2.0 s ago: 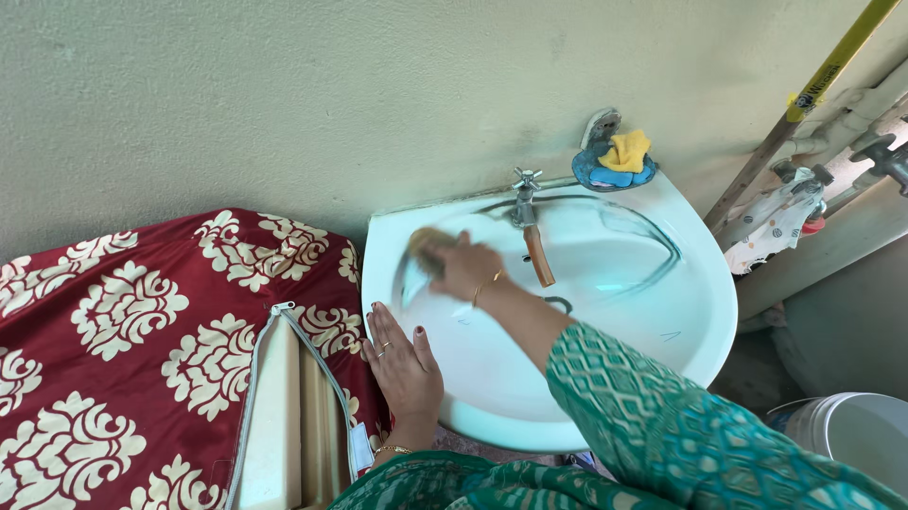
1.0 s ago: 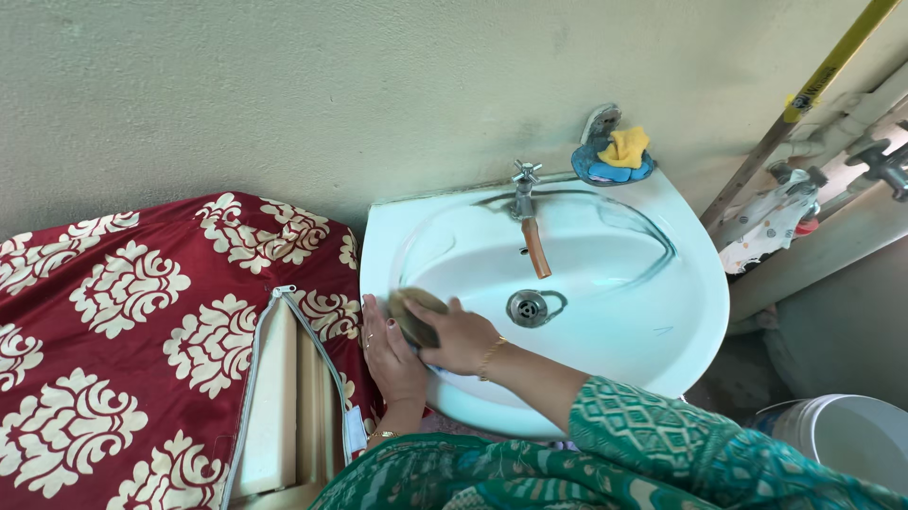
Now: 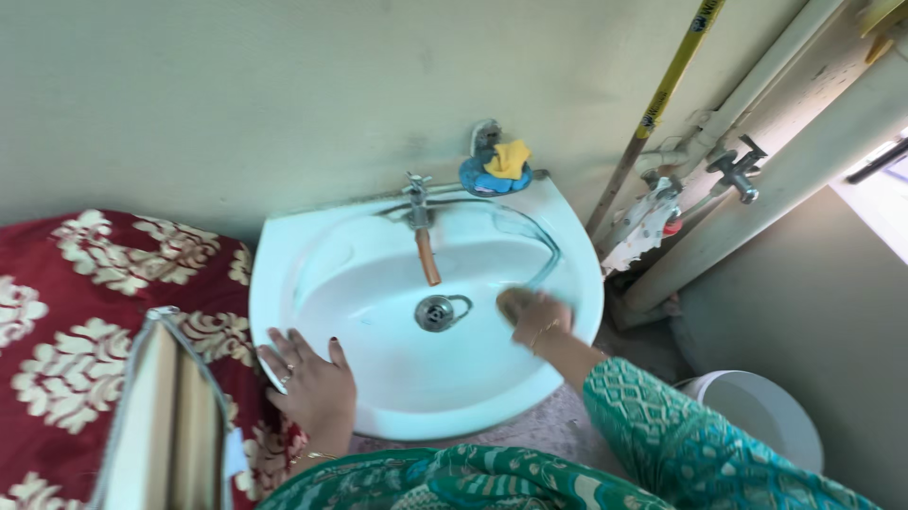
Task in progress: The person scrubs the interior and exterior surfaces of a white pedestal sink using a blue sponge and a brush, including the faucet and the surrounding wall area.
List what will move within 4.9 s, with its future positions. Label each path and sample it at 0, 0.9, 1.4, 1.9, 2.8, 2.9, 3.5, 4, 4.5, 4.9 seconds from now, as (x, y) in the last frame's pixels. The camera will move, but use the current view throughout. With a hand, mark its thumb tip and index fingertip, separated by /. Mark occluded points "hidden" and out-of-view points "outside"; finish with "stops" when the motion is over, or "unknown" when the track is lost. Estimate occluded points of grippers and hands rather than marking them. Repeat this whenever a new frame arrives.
oval brown scrub brush with blue bristles: (518, 307) (484, 300) (459, 293) (412, 309) (469, 296) (459, 306) (466, 288) (420, 331) (383, 348) (490, 281)
left hand: (333, 344)/(289, 333) (354, 349)/(287, 349) (373, 349)/(318, 323) (377, 336)/(327, 315) stops
right hand: (516, 337)/(515, 309) (472, 332)/(474, 289) (461, 324)/(450, 287) (414, 338)/(403, 309) (488, 297)/(470, 286) (480, 309)/(465, 295) (488, 302)/(471, 280) (439, 334)/(443, 313) (395, 370)/(395, 345) (490, 307)/(500, 276)

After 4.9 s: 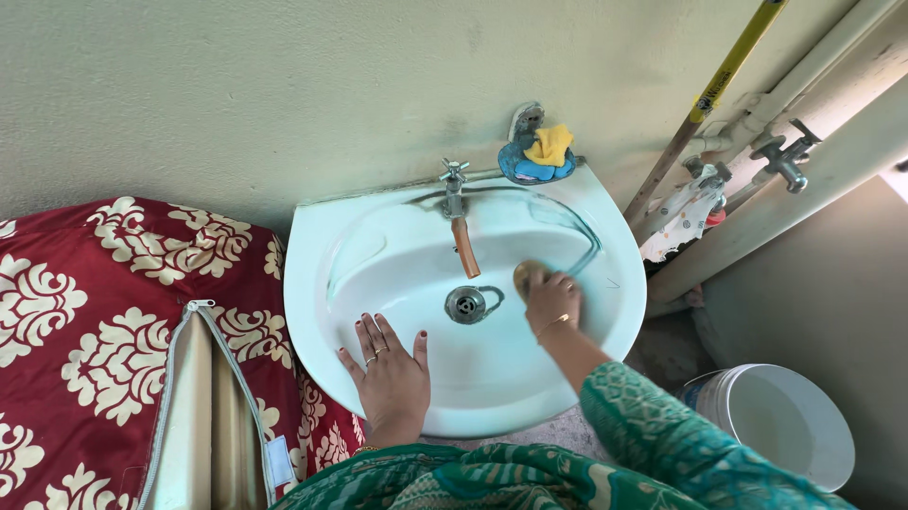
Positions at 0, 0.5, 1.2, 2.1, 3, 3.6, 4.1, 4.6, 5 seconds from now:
oval brown scrub brush with blue bristles: (533, 283) (527, 291) (514, 286) (468, 312) (424, 331) (434, 328) (474, 298) (513, 284) (468, 341)
right hand: (532, 310)/(544, 279) (515, 319)/(535, 284) (529, 307)/(529, 280) (482, 342)/(476, 307) (450, 348)/(443, 313) (448, 354)/(447, 317) (478, 317)/(484, 287) (508, 315)/(512, 281) (478, 370)/(479, 331)

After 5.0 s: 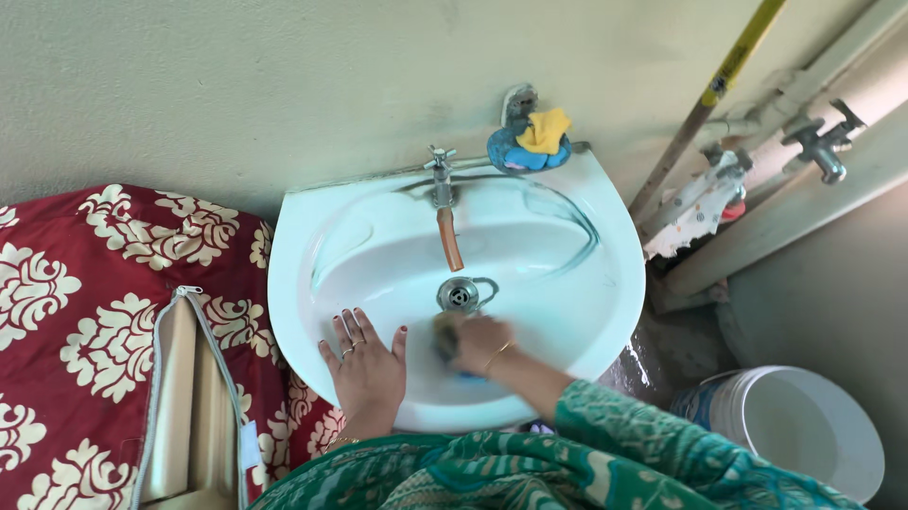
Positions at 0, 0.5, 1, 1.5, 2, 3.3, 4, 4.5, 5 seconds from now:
oval brown scrub brush with blue bristles: (450, 337) (414, 362) (449, 342) (515, 316) (560, 324) (488, 259) (553, 238) (481, 211) (515, 204)
right hand: (458, 367)/(462, 327) (410, 378)/(431, 340) (441, 366)/(467, 329) (497, 341)/(526, 310) (538, 343)/(561, 310) (503, 265)/(474, 264) (547, 275)/(563, 223) (476, 239)/(507, 203) (508, 234)/(541, 196)

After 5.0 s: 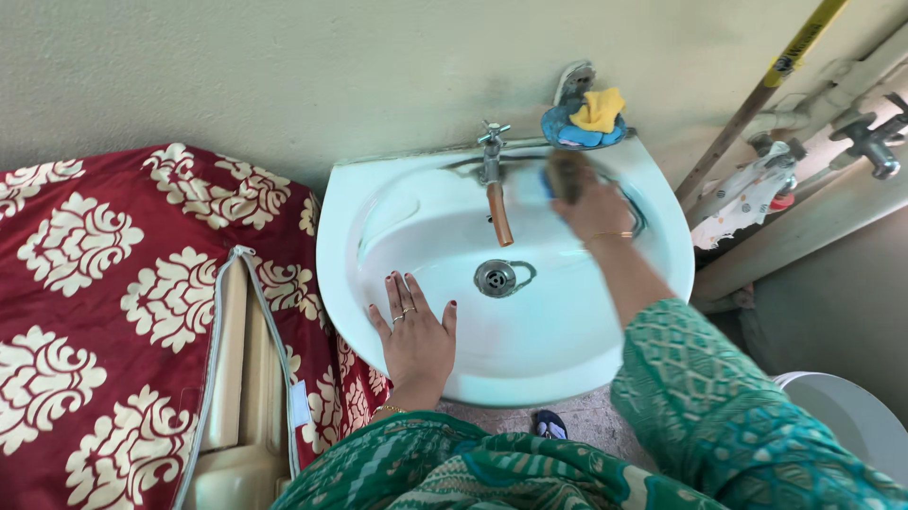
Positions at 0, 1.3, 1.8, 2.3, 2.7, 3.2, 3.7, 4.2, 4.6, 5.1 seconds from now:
oval brown scrub brush with blue bristles: (567, 177) (614, 182) (550, 284) (462, 337) (493, 280) (458, 342) (494, 293) (509, 274) (500, 280) (502, 310)
right hand: (560, 207)/(594, 170) (619, 224)/(630, 174) (557, 313)/(565, 262) (450, 342)/(438, 316) (488, 312)/(492, 271) (437, 341)/(426, 321) (483, 317)/(471, 277) (512, 306)/(509, 259) (499, 310)/(501, 260) (515, 343)/(487, 295)

